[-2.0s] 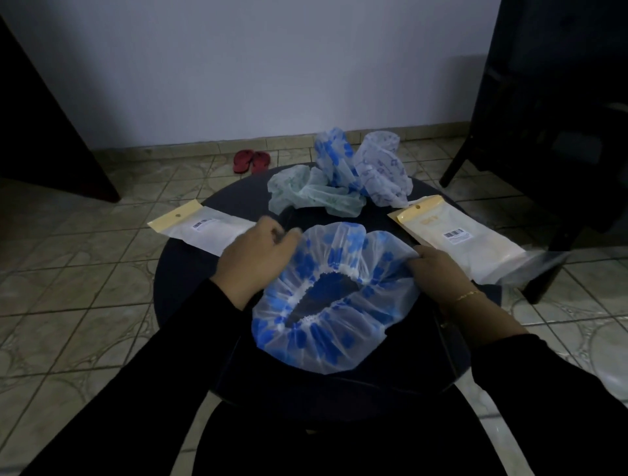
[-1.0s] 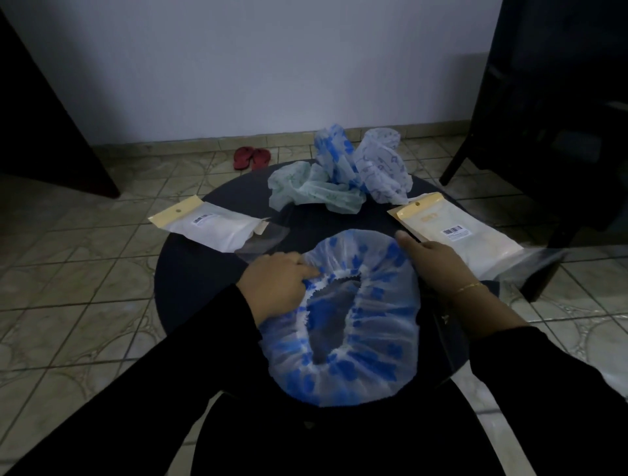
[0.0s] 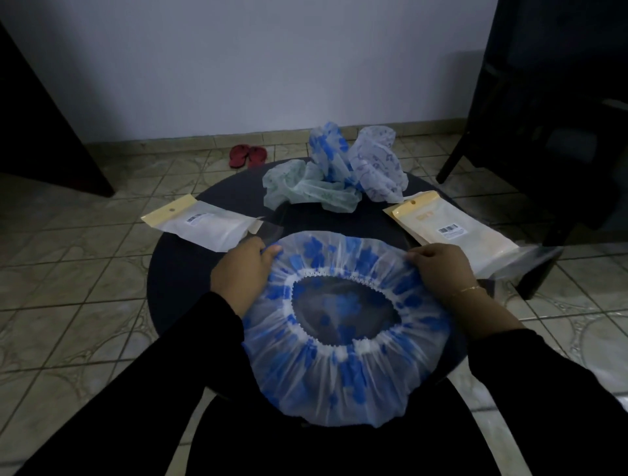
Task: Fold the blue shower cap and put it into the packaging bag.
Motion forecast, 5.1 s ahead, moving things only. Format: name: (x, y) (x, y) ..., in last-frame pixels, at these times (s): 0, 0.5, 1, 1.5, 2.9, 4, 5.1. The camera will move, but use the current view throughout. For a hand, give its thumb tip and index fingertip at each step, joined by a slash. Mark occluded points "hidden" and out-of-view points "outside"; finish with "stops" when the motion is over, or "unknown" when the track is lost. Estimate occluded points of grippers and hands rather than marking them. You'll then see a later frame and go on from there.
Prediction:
blue clover-print shower cap: (345, 327) (342, 339) (343, 316) (346, 320) (341, 329) (336, 310) (334, 289)
left hand: (276, 241)/(262, 258) (333, 292)/(330, 260) (315, 260)/(314, 259) (334, 289)/(315, 251) (283, 255)/(268, 262) (310, 309)/(303, 266) (248, 304)/(239, 318)
right hand: (409, 251)/(403, 254) (356, 295)/(349, 266) (356, 281)/(390, 292) (359, 282)/(363, 261) (357, 285)/(357, 254) (367, 287)/(372, 256) (422, 295)/(431, 302)

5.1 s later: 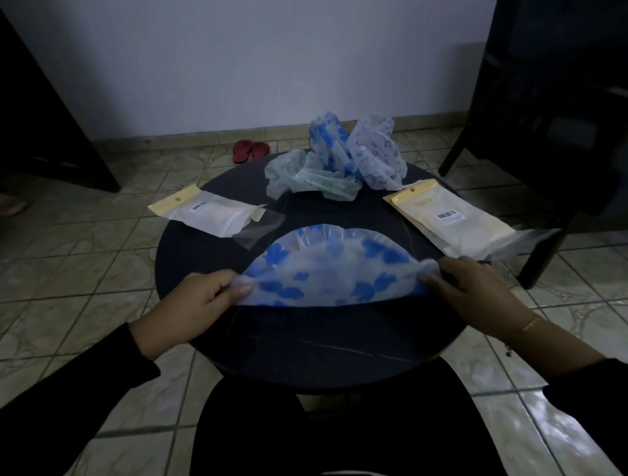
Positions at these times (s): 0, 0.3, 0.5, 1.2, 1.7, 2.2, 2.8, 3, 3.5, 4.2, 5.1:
blue clover-print shower cap: (334, 270) (329, 280) (329, 280) (337, 280) (344, 279) (338, 277) (321, 279) (318, 280) (333, 273) (330, 267) (328, 260)
left hand: (251, 284)/(243, 298) (253, 285)/(240, 301) (254, 287)/(236, 291) (341, 307)/(327, 247) (340, 310)/(326, 245) (341, 310)/(325, 245) (286, 297)/(290, 257) (281, 281)/(290, 272) (322, 304)/(307, 283) (354, 333)/(338, 325) (352, 321)/(347, 303)
right hand: (419, 275)/(428, 283) (412, 262)/(427, 279) (412, 265)/(431, 260) (346, 272)/(350, 243) (386, 282)/(395, 247) (340, 281)/(345, 248) (368, 273)/(362, 250) (363, 249)/(359, 238) (346, 259)/(339, 239) (360, 358)/(355, 325) (360, 305)/(359, 291)

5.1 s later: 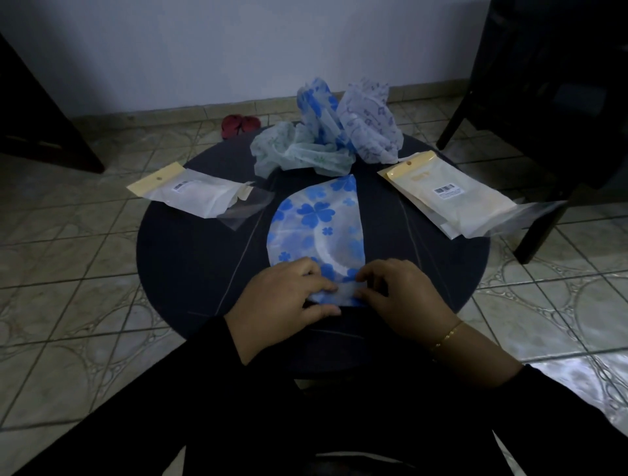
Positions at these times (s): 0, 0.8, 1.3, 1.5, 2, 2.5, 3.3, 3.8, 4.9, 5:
blue clover-print shower cap: (319, 240) (316, 234) (316, 233) (314, 231) (317, 233) (318, 231) (323, 237) (325, 236) (330, 236) (330, 234)
left hand: (344, 304)/(339, 285) (311, 273)/(294, 290) (309, 271)/(316, 255) (321, 280)/(336, 259) (327, 274)/(321, 270) (323, 261)/(311, 249) (314, 261)/(313, 255) (309, 255)/(302, 245) (318, 241)/(312, 229) (316, 246)/(326, 240)
right hand: (353, 286)/(352, 272) (354, 264)/(361, 267) (351, 263)/(363, 250) (352, 263)/(353, 251) (354, 259)/(362, 261) (351, 256)/(367, 248) (354, 261)/(358, 260) (352, 251)/(366, 246) (353, 244)/(366, 237) (352, 244)/(352, 230)

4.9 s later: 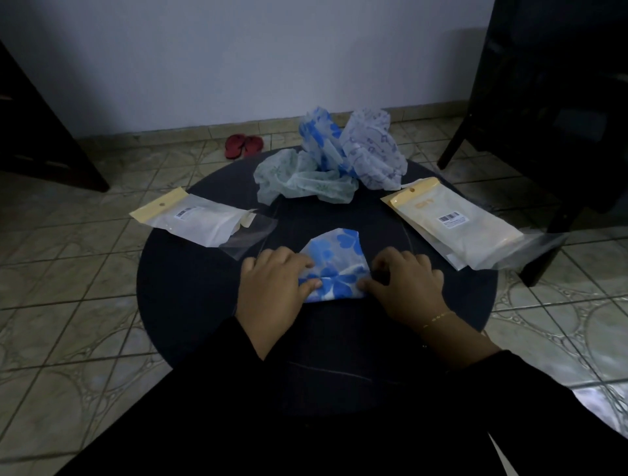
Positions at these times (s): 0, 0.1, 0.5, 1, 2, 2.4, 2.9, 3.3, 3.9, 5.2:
blue clover-print shower cap: (334, 267) (334, 265) (335, 263) (338, 272) (339, 265) (329, 265) (329, 269) (330, 278) (341, 276) (480, 226)
clear packaging bag with yellow header: (455, 222) (455, 222) (455, 222) (455, 222) (455, 222) (455, 222) (455, 222) (455, 222) (455, 222) (421, 223)
left hand: (321, 273)/(316, 260) (320, 278)/(330, 271) (338, 282)/(330, 262) (327, 267)/(315, 268) (323, 253)/(311, 266) (316, 247)/(313, 231) (313, 249)/(305, 228) (309, 261)/(300, 238) (344, 273)/(319, 281) (449, 262)/(449, 262)
right hand: (357, 275)/(370, 268) (356, 275)/(356, 260) (358, 288)/(356, 263) (353, 266)/(369, 288) (351, 246)/(370, 255) (332, 239)/(344, 223) (330, 246)/(340, 224) (339, 255)/(339, 234) (366, 276)/(372, 273) (494, 238)/(501, 236)

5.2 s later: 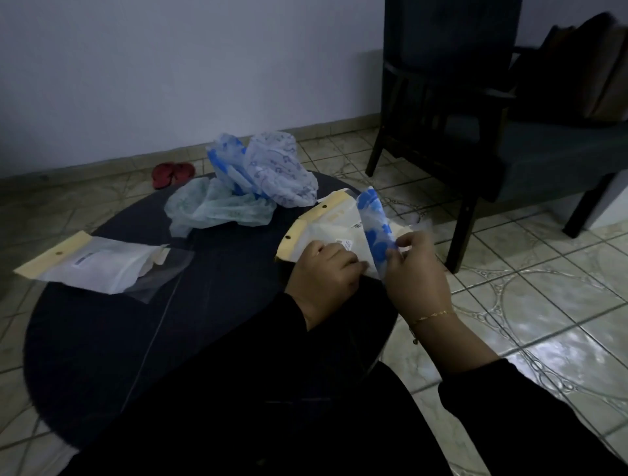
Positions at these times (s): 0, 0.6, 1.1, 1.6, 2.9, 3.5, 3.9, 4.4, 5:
blue clover-print shower cap: (377, 233) (308, 256) (310, 281) (318, 294) hidden hidden hidden hidden hidden
pale green shower cap: (216, 205) (216, 205) (216, 205) (216, 205) (216, 205) (216, 205) (216, 205) (216, 205) (194, 198)
clear packaging bag with yellow header: (332, 236) (244, 313) (212, 333) (199, 342) (217, 328) (223, 324) (233, 314) (135, 262) (149, 236)
left hand: (358, 270)/(360, 269) (296, 320)/(278, 332) (302, 310)/(270, 281) (294, 318)/(266, 290) (282, 321)/(263, 271) (291, 343)/(259, 273) (250, 326)/(260, 310) (147, 277)/(168, 265) (134, 254)/(152, 235)
right hand: (389, 242)/(396, 239) (325, 267)/(331, 264) (334, 277)/(329, 274) (339, 275)/(332, 278) (277, 273)/(291, 270) (285, 288)/(290, 276) (294, 290)/(287, 293) (221, 264)/(222, 256) (204, 229)/(208, 206)

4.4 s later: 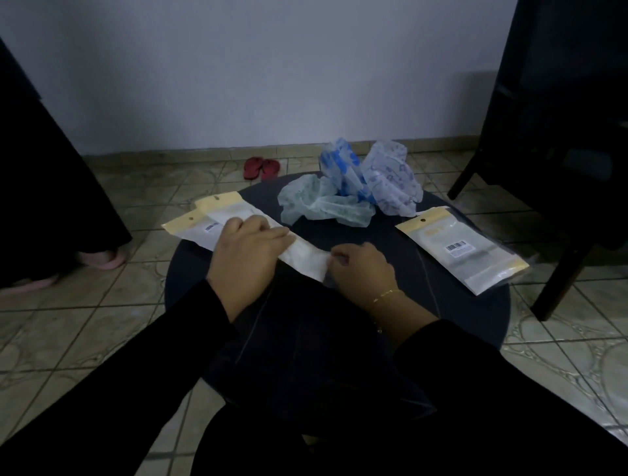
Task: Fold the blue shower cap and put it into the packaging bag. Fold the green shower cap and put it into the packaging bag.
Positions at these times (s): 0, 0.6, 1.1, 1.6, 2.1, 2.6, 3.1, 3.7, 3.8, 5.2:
pale green shower cap: (322, 202) (305, 190) (308, 191) (299, 190) (290, 219) (317, 264) (345, 260) (361, 268) (352, 271) (360, 347)
clear packaging bag with yellow header: (263, 237) (262, 218) (263, 212) (263, 210) (248, 191) (273, 213) stops
clear packaging bag with yellow header: (194, 230) (194, 230) (187, 233) (209, 209) (219, 200) (224, 215) stops
left hand: (276, 251)/(288, 245) (247, 231)/(263, 218) (240, 220)/(244, 212) (254, 211)/(250, 224) (246, 196)/(259, 217) (302, 264)/(296, 244) (338, 229)/(353, 239) (354, 233)/(359, 245) (351, 248)/(350, 259) (310, 238)/(306, 260)
right hand: (332, 254)/(330, 247) (314, 220)/(319, 200) (304, 218)/(315, 197) (317, 203)/(318, 206) (329, 256)/(322, 254) (355, 235)/(332, 257) (357, 270)/(358, 260) (389, 234)/(353, 240) (374, 248)/(352, 256) (392, 272)/(390, 277)

